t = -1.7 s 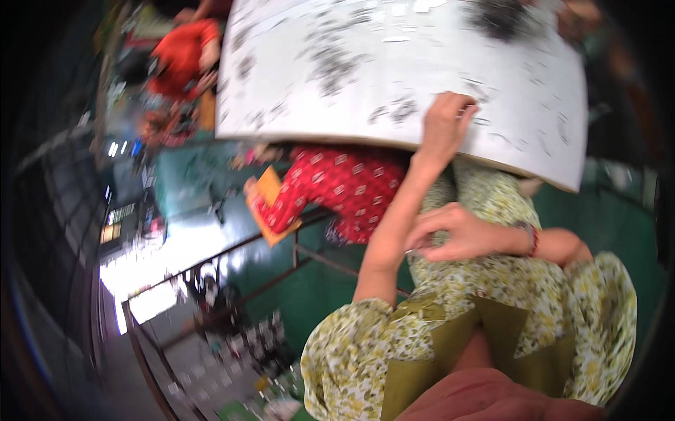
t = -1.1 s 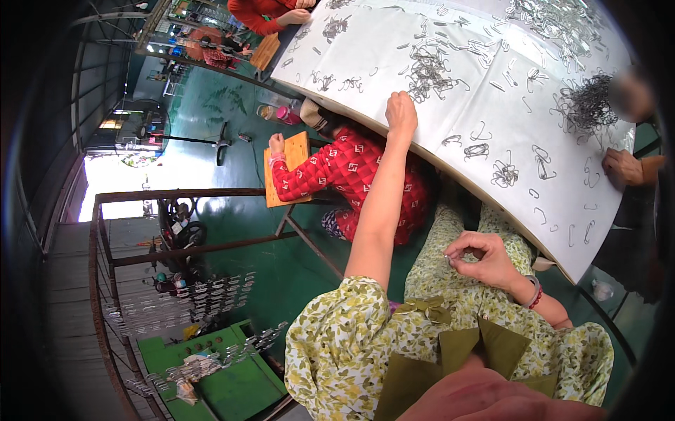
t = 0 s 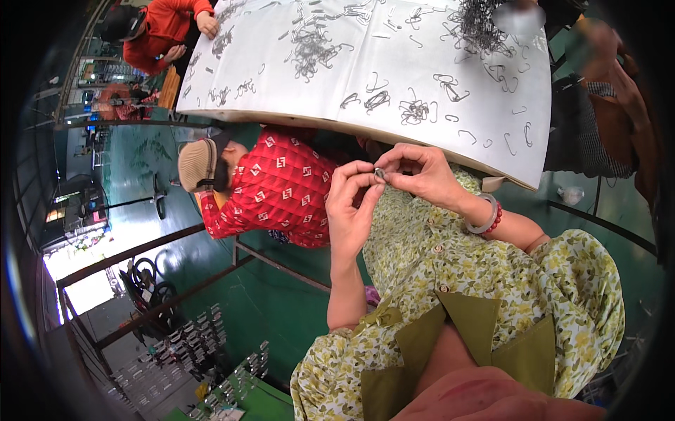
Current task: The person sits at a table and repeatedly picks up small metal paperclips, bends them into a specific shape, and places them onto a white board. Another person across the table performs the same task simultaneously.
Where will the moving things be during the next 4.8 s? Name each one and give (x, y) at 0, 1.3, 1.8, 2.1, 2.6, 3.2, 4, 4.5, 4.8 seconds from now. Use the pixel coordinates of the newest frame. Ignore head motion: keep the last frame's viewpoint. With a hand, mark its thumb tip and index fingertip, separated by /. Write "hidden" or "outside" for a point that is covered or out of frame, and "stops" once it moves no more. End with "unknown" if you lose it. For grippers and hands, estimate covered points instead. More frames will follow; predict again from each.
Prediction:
chain of metal hooks and clips: (380, 174) (370, 175) (366, 186) (380, 204) (367, 175) (375, 192) (377, 223) (380, 211) (372, 203)
left hand: (378, 186)/(377, 180) (364, 182)/(362, 177) (361, 190)/(360, 185) (378, 208)/(375, 203) (364, 195)/(357, 191) (377, 203)/(367, 195) (316, 67)/(318, 67) (344, 144)/(344, 139) (366, 215)/(367, 209)
right hand: (388, 176)/(378, 168) (405, 47)/(398, 47) (387, 27)/(383, 22) (411, 31)/(409, 28) (374, 164)/(357, 149) (381, 194)/(367, 180) (384, 224)/(374, 214) (391, 216)/(379, 204) (382, 207)/(372, 196)

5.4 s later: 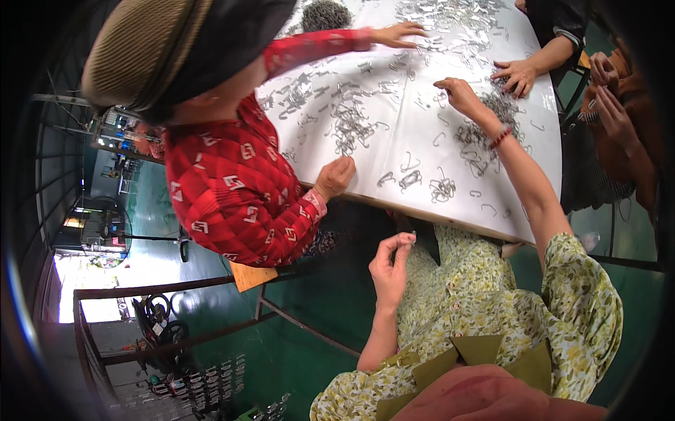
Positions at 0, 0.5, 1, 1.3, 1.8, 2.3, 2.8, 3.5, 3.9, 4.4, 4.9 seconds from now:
chain of metal hooks and clips: (412, 237) (406, 247) (408, 250) (417, 241) (403, 228) (392, 247) (388, 261) (387, 243) (387, 247) (385, 242) (368, 226)
left hand: (407, 243)/(406, 240) (397, 250)/(396, 247) (401, 253)/(400, 248) (409, 251)/(409, 247) (406, 238)/(402, 232) (349, 151)/(348, 155) (336, 150)/(336, 147) (386, 247)/(380, 243) (375, 244)/(377, 243) (378, 243)/(377, 240) (372, 233)/(367, 231)
right hand: (449, 91)/(435, 84) (449, 101)/(448, 100) (438, 95)/(437, 94) (440, 116)/(432, 98) (410, 225)/(397, 212) (399, 247)/(390, 239) (396, 261)/(388, 256) (397, 247)/(388, 237) (401, 135)/(394, 129) (414, 105)/(407, 100) (370, 220)/(358, 206)

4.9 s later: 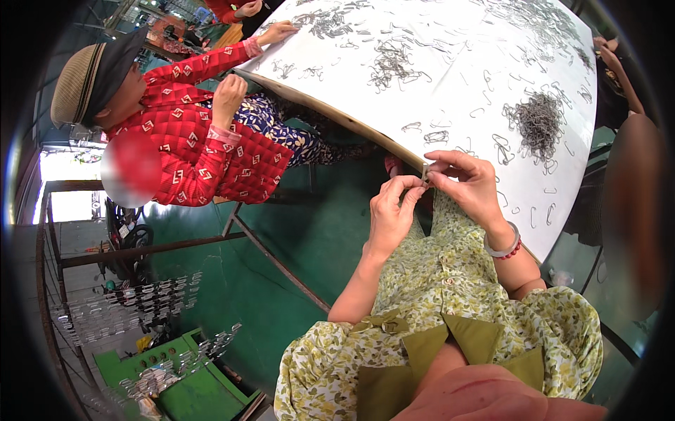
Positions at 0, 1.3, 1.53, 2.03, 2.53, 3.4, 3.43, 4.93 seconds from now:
chain of metal hooks and clips: (425, 181) (410, 212) (424, 193) (421, 189) (434, 181) (442, 178) (443, 179) (454, 167)
left hand: (423, 189)/(418, 184) (394, 146)/(394, 142) (409, 201)/(407, 196) (418, 179)/(417, 177) (425, 177)/(424, 174) (435, 188)/(430, 179) (432, 186)/(428, 175) (452, 168)/(449, 162)
right hand: (433, 176)/(427, 158) (425, 199)/(420, 189) (429, 195)/(426, 183) (434, 186)/(427, 168) (472, 72)/(471, 73) (453, 179)/(447, 164) (453, 181)/(448, 166) (461, 173)/(457, 153)

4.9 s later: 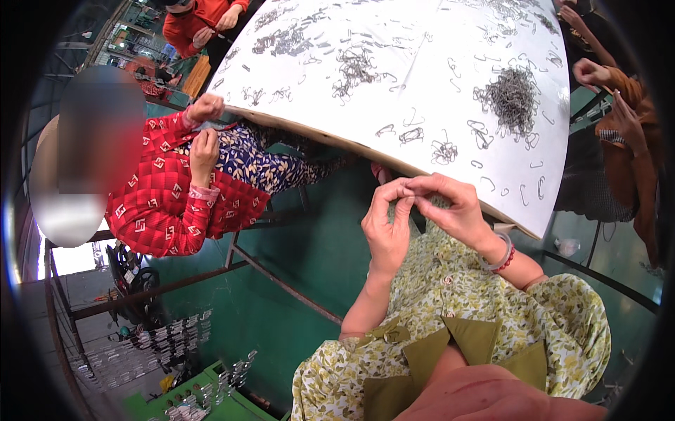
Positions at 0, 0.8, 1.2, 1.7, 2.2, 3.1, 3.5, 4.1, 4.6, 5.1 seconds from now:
chain of metal hooks and clips: (411, 195) (402, 206) (422, 221) (423, 217) (427, 215) (416, 212) (416, 195) (418, 192) (423, 194) (419, 213)
left hand: (410, 195)/(406, 190) (394, 211)/(393, 208) (404, 220)/(402, 214) (404, 217)/(406, 213) (398, 214)/(399, 210) (407, 212)/(404, 211) (414, 198)/(411, 195) (414, 198)/(410, 194) (419, 202)/(415, 195) (400, 116)/(401, 110)
right hand: (420, 198)/(412, 180) (458, 81)/(464, 79) (535, 146)/(534, 139) (524, 164)/(517, 152) (483, 81)/(482, 83) (472, 53)/(468, 53) (442, 120)/(432, 107) (423, 183)/(414, 166) (427, 189)/(422, 176) (426, 216)/(420, 206)

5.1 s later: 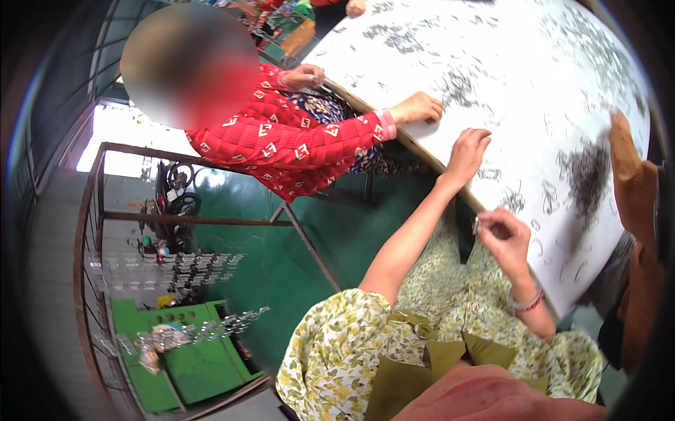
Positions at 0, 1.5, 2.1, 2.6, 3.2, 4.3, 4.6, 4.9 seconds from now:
chain of metal hooks and clips: (476, 225) (492, 216) (490, 214) (492, 215) (480, 235) (490, 212) (494, 213) (486, 217)
left hand: (483, 142)/(485, 137) (487, 220)/(484, 215) (482, 213)/(479, 208) (477, 215)/(476, 212) (478, 230)/(478, 228) (484, 218)/(481, 212) (487, 218)/(484, 212) (479, 223)/(477, 213)
right hand: (480, 230)/(478, 219) (493, 223)/(495, 211) (507, 215)/(507, 195) (499, 216)/(495, 199) (542, 109)/(529, 91) (500, 203)/(499, 186) (501, 210)/(502, 194) (494, 217)/(494, 203)

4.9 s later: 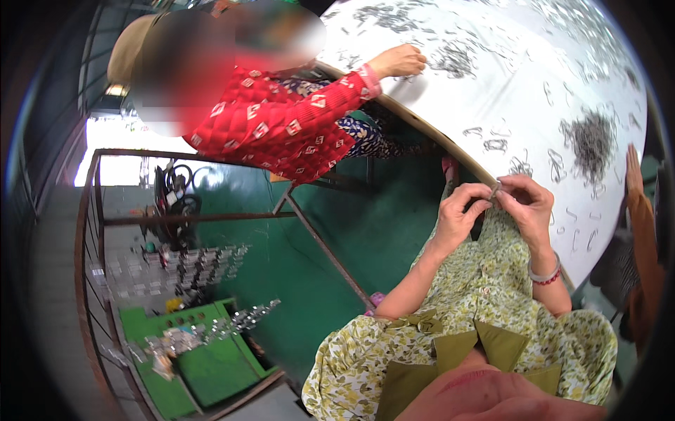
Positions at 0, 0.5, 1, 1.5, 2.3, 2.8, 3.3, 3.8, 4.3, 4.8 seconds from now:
chain of metal hooks and clips: (494, 195) (489, 196) (480, 200) (487, 187) (480, 178) (440, 138) (459, 154) (496, 146) (491, 159) (493, 195)
left hand: (486, 200)/(484, 190) (454, 78)/(452, 76) (461, 100)/(461, 97) (476, 183)/(474, 177) (478, 160)/(477, 156) (436, 108)/(436, 106) (456, 121)/(456, 116) (490, 150)/(488, 145) (480, 159)/(476, 146) (466, 71)/(463, 69)
right hand: (502, 194)/(502, 180) (494, 201)/(492, 190) (495, 196)/(492, 184) (494, 190)/(493, 177) (537, 80)/(530, 67) (525, 63)/(520, 60) (528, 83)/(523, 76) (501, 135)/(495, 118) (502, 157)/(499, 141) (501, 200)/(498, 186)

